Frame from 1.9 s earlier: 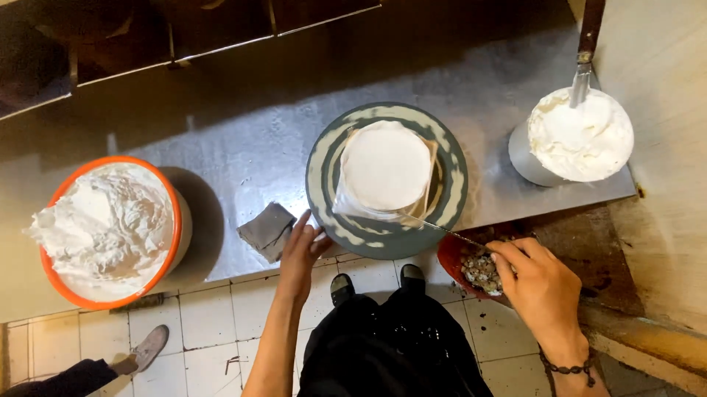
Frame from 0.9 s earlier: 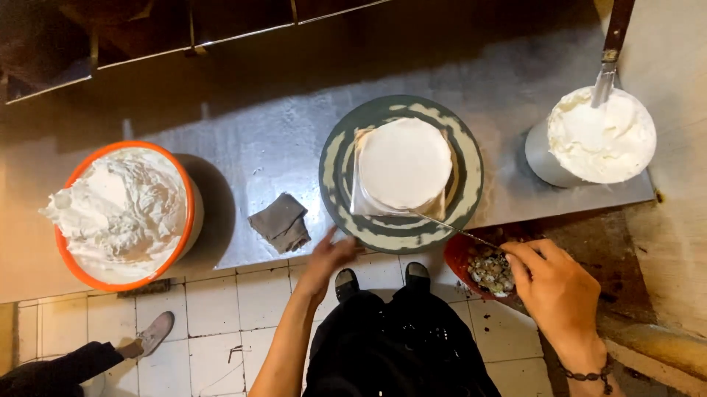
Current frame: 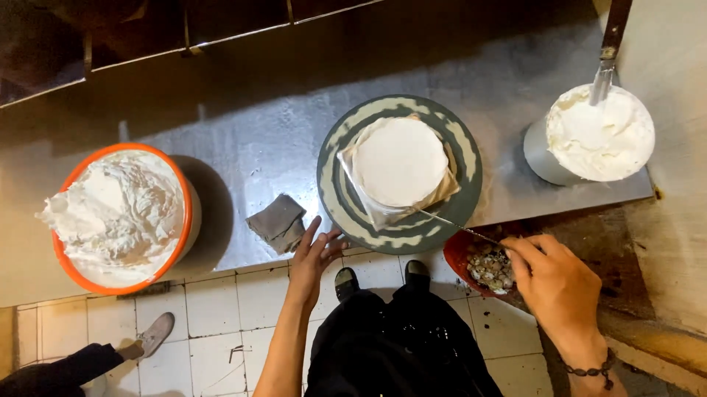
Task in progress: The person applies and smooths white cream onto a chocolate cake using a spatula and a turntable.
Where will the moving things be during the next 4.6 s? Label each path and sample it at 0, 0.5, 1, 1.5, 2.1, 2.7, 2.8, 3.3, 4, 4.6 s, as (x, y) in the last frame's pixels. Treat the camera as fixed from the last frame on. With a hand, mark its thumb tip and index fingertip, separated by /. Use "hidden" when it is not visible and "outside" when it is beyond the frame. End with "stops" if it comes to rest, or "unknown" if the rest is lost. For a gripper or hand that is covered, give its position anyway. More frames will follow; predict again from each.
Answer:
white frosted cake on foil board: (399, 164) (392, 157) (388, 163) (386, 158) (391, 160) (393, 156) stops
black-handled icing spatula: (481, 236) (506, 228) (613, 270) (619, 212) (495, 222) (467, 231) (464, 234) (446, 251) (446, 250) (439, 254)
left hand: (322, 234)/(318, 217) (335, 239)/(331, 221) (337, 232)/(331, 215) (338, 230)/(343, 225) (323, 205)/(321, 191) (348, 237)/(350, 229) (353, 242)/(363, 239) (356, 237)/(363, 237) (377, 245)/(382, 242) (370, 238)/(375, 235)
right hand: (510, 252)/(508, 242) (541, 252)/(542, 239) (634, 291)/(629, 283) (608, 261)/(621, 239) (508, 244)/(515, 233) (482, 251)/(486, 244) (480, 259)/(484, 251) (463, 271)/(468, 264) (462, 273)/(467, 265) (456, 280)/(462, 273)

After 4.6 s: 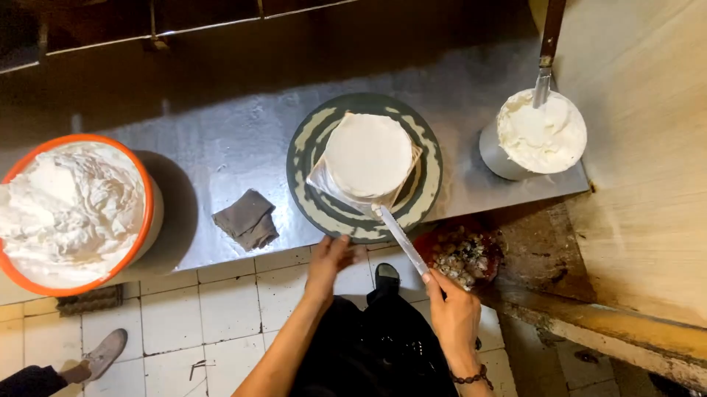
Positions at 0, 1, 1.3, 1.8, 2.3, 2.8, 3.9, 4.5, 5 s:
black-handled icing spatula: (411, 253) (494, 226) (458, 188) (440, 184) (420, 185) (555, 177) (432, 191) (395, 221) (554, 210)
left hand: (345, 239)/(349, 237) (317, 224)/(320, 224) (323, 220)/(322, 213) (312, 212)/(308, 197) (314, 213)/(306, 197) (308, 226)/(307, 218) (310, 216)/(302, 198) (311, 218)/(303, 204) (316, 227)/(327, 226)
right hand: (428, 276)/(433, 270) (503, 287)/(507, 252) (470, 243)/(469, 210) (453, 232)/(452, 203) (431, 237)/(429, 205) (523, 224)/(537, 199) (441, 246)/(442, 213) (420, 262)/(416, 225) (556, 252)/(568, 220)

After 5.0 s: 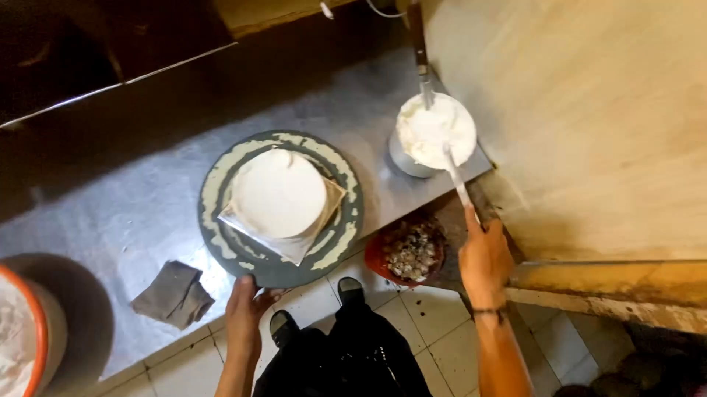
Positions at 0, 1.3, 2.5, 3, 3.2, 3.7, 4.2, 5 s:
white frosted cake on foil board: (279, 196) (292, 196) (290, 196) (283, 195) (284, 198) (295, 197) (292, 200) (288, 200)
black-handled icing spatula: (462, 193) (354, 201) (474, 207) (451, 167) (460, 207) (378, 203) (349, 207) (333, 270)
left hand: (248, 277)/(262, 270) (240, 266)/(232, 252) (242, 277)/(244, 263) (238, 272)/(256, 266) (249, 274)/(259, 268) (238, 264)/(230, 252) (236, 266)/(234, 252) (230, 269)/(229, 255)
right hand: (474, 229)/(475, 199) (375, 247)/(367, 217) (473, 232)/(472, 214) (454, 210)/(459, 184) (474, 263)/(471, 224) (403, 257)/(399, 225) (375, 256)/(366, 225) (373, 294)/(356, 262)

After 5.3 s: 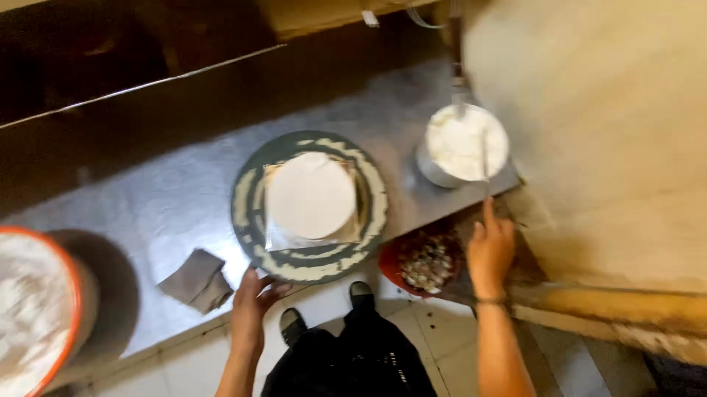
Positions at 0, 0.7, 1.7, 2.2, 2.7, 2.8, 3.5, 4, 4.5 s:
green turntable with worn paint: (309, 207) (310, 207) (310, 205) (303, 209) (307, 210) (310, 210) (306, 210) (308, 211) (290, 205)
white frosted cake on foil board: (312, 197) (308, 198) (309, 196) (303, 200) (305, 201) (308, 200) (305, 200) (309, 200) (287, 195)
black-handled icing spatula: (486, 184) (396, 216) (340, 227) (479, 184) (463, 233) (418, 220) (349, 214) (397, 224) (461, 164)
left hand: (257, 269)/(267, 256) (254, 259)/(246, 248) (259, 265)/(256, 251) (258, 273)/(274, 264) (236, 259)/(242, 252) (245, 257)/(243, 252) (250, 261)/(244, 249) (251, 264)/(246, 254) (260, 274)/(276, 275)
right hand: (475, 227)/(487, 199) (419, 269)/(418, 233) (374, 270)/(368, 236) (480, 225)/(488, 197) (472, 287)/(472, 252) (437, 277)/(436, 241) (368, 264)/(361, 230) (410, 288)/(399, 261) (458, 208)/(469, 181)

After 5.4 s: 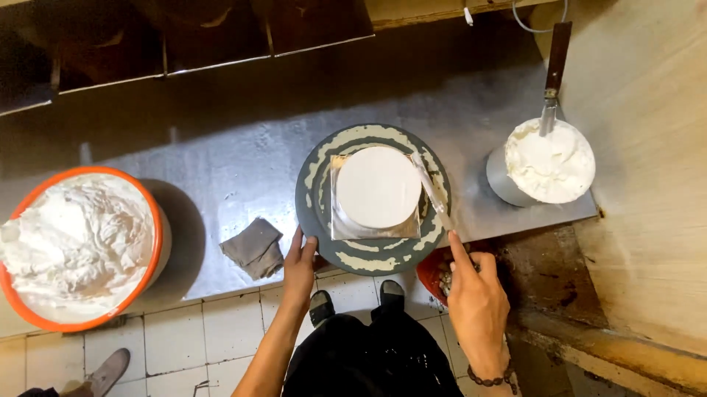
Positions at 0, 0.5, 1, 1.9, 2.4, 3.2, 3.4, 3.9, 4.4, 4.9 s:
black-handled icing spatula: (443, 214) (425, 217) (362, 268) (519, 281) (465, 218) (419, 207) (413, 210) (552, 212) (464, 196) (472, 188)
grey wiping cloth: (253, 248) (253, 248) (253, 248) (253, 248) (253, 248) (253, 248) (253, 248) (252, 234) (290, 271) (358, 325)
left hand: (312, 238)/(302, 221) (315, 238)/(308, 222) (313, 241)/(306, 227) (280, 243)/(278, 232) (340, 261)/(339, 256) (323, 250)/(323, 240) (324, 251)/(325, 241) (276, 248)/(268, 233) (298, 288)/(299, 281) (333, 300)/(353, 296)
right hand: (452, 267)/(454, 234) (440, 273)/(438, 239) (411, 305)/(401, 265) (525, 323)/(538, 295) (474, 279)/(482, 242) (433, 263)/(432, 230) (428, 267)/(427, 230) (534, 259)/(553, 232) (467, 241)/(473, 214) (415, 296)/(410, 282)

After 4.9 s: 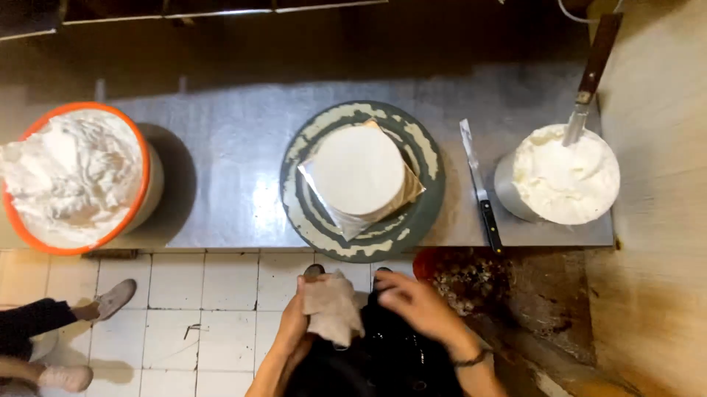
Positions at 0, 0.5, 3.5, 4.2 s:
white frosted cake on foil board: (358, 171) (358, 171) (350, 170) (359, 186)
grey wiping cloth: (331, 307) (377, 291) (427, 262) (400, 231)
left hand: (307, 278)/(330, 278) (354, 281)/(353, 276) (341, 235)/(315, 228) (348, 247)/(334, 240)
right hand: (391, 288)/(390, 273) (395, 285)/(400, 290) (434, 236)/(436, 219) (406, 245)/(402, 222)

